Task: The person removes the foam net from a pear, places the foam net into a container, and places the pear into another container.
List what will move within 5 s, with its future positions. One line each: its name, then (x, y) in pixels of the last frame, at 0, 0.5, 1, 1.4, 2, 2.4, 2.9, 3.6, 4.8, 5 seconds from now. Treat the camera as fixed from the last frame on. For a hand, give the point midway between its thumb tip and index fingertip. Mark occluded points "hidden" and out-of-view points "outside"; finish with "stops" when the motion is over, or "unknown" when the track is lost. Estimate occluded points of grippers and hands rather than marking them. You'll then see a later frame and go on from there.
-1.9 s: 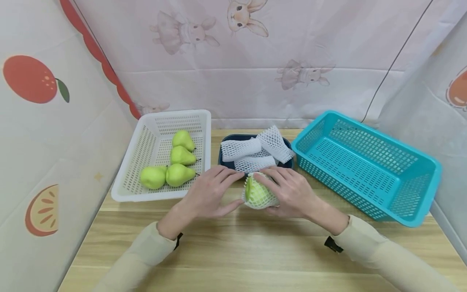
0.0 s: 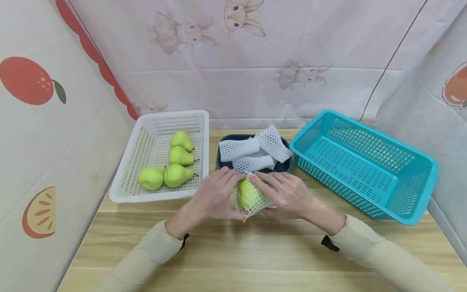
green pear: (250, 194) (244, 190) (234, 186) (222, 188) (215, 190) (215, 190) (213, 190) (197, 182) (178, 169) (174, 170)
white foam net: (257, 196) (259, 193) (265, 185) (266, 174) (262, 160) (259, 157) (260, 162) (264, 162) stops
left hand: (245, 195) (238, 192) (226, 189) (215, 189) (206, 192) (205, 192) (204, 192) (190, 183) (171, 170) (169, 171)
right hand: (250, 192) (255, 189) (263, 183) (267, 171) (261, 159) (257, 157) (259, 163) (267, 169) (282, 182) (283, 183)

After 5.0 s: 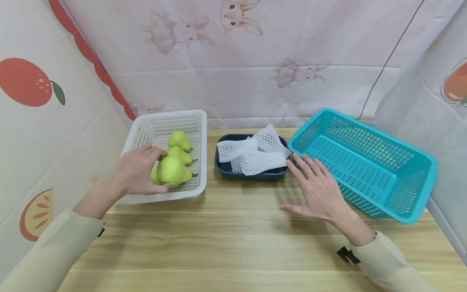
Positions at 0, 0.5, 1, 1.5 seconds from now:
green pear: (171, 170) (175, 172) (183, 174) (185, 174)
left hand: (166, 172) (170, 174) (178, 173) (183, 173)

